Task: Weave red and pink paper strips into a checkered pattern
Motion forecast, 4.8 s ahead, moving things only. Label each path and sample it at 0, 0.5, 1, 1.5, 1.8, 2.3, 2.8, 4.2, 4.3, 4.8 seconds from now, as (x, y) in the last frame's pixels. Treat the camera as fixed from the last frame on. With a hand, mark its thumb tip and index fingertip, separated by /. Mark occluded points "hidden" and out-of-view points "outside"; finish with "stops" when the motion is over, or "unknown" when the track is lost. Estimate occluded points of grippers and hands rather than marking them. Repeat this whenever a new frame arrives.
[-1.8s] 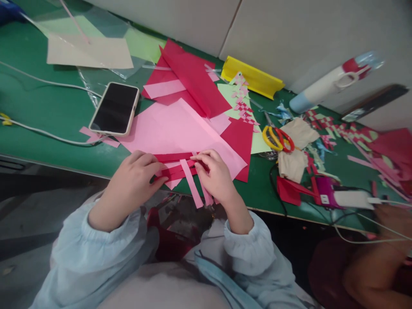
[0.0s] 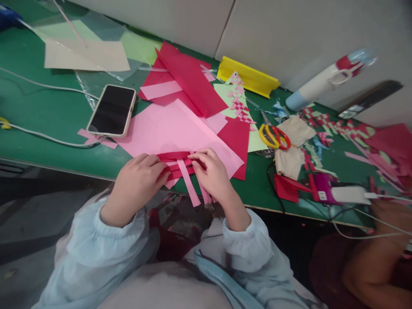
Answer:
left hand: (168, 171)/(165, 173) (165, 170)/(164, 173) (171, 172)/(170, 174) (175, 169)/(170, 167) (179, 172)/(181, 161) (180, 174)/(181, 164) (180, 174)/(181, 164) (143, 163)/(155, 157) (143, 162)/(156, 156) (177, 178)/(179, 166)
right hand: (196, 161)/(186, 158) (198, 162)/(186, 158) (195, 162)/(186, 155) (196, 161)/(187, 156) (196, 161)/(187, 156) (197, 160)/(189, 156) (193, 160)/(189, 157) (202, 158)/(195, 154) (206, 158)/(199, 153) (202, 166)/(201, 158)

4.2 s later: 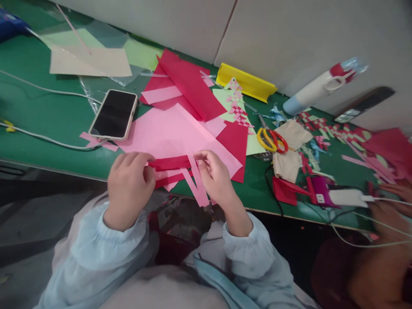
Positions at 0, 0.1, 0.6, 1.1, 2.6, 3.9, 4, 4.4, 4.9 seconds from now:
left hand: (143, 165)/(155, 160) (143, 165)/(156, 158) (176, 180)/(179, 169) (176, 181)/(178, 172) (174, 181)/(176, 174) (172, 182)/(180, 160) (173, 181)/(180, 159) (172, 181)/(182, 158) (174, 180)/(180, 172)
right hand: (201, 161)/(194, 157) (205, 161)/(198, 156) (201, 169)/(200, 161) (202, 174)/(202, 168) (184, 189)/(179, 184) (184, 189)/(180, 187) (184, 188)/(181, 187) (187, 187)/(186, 187) (185, 218)/(186, 207)

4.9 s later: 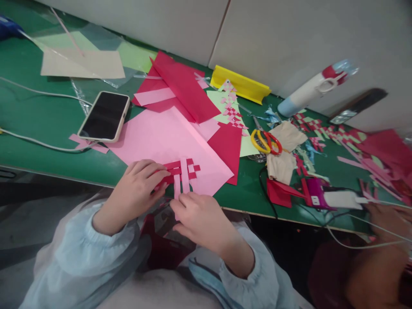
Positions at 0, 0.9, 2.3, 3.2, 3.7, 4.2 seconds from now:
left hand: (165, 183)/(171, 174) (161, 187)/(174, 183) (165, 185)/(173, 181) (170, 182)/(177, 171) (170, 182)/(176, 173) (170, 182)/(175, 174)
right hand: (176, 221)/(177, 210) (181, 212)/(181, 219) (164, 234)/(178, 226) (183, 176)/(184, 161) (183, 176)/(184, 161) (195, 169)/(193, 159)

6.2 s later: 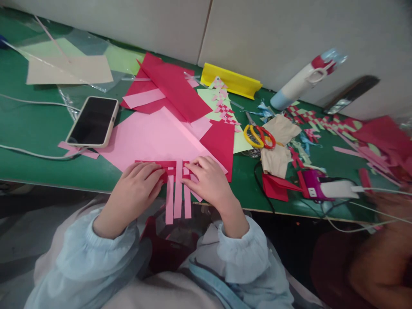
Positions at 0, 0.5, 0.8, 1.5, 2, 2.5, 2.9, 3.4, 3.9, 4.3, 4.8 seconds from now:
left hand: (162, 182)/(166, 172) (159, 184)/(164, 173) (159, 183)/(165, 173) (161, 183)/(166, 173) (161, 183)/(165, 173) (162, 183)/(167, 173) (161, 183)/(167, 174) (161, 183)/(166, 171) (163, 181)/(165, 167) (160, 179)/(161, 165) (150, 172)/(152, 160)
right hand: (181, 179)/(185, 167) (160, 209)/(168, 206) (167, 205)/(174, 208) (179, 181)/(178, 183) (189, 168)/(185, 165) (189, 170)/(185, 164) (189, 171)/(185, 164) (188, 173)/(185, 164) (181, 182)/(184, 163) (183, 181)/(183, 163) (168, 177)/(163, 169)

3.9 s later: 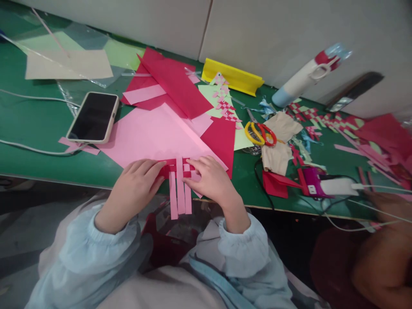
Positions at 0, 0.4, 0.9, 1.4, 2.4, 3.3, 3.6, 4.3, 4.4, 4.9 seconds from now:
red and pink woven paper strips: (176, 173) (175, 173) (171, 175) (171, 177) (169, 176) (168, 177) (171, 176) (173, 173) stops
left hand: (164, 177)/(165, 164) (160, 175)/(162, 161) (151, 168)/(152, 156) (147, 186)/(159, 187) (175, 201)/(176, 200) (145, 144)/(144, 151) (168, 202)/(170, 191) (158, 178)/(161, 178) (156, 179)/(162, 179) (154, 177)/(159, 175)
right hand: (182, 179)/(185, 160) (183, 177)/(184, 160) (169, 173)/(164, 165) (174, 173)/(176, 172) (178, 172)/(178, 171) (179, 176)/(171, 176) (184, 174)/(182, 169) (182, 199)/(179, 203) (166, 216)/(168, 208) (172, 209)/(167, 208)

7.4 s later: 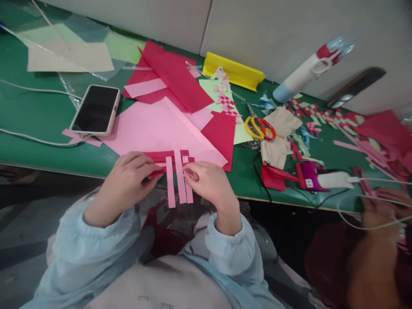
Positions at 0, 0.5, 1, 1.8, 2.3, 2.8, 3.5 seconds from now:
left hand: (160, 175)/(161, 170) (158, 176)/(160, 171) (158, 177)/(160, 172) (168, 174)/(170, 167) (160, 160)/(161, 160) (155, 155)/(155, 157) (153, 154)/(155, 155)
right hand: (187, 173)/(184, 174) (169, 205)/(169, 198) (170, 204)/(168, 195) (175, 174)/(170, 169) (172, 172)/(169, 166) (166, 172)/(165, 168) (166, 170)/(166, 170)

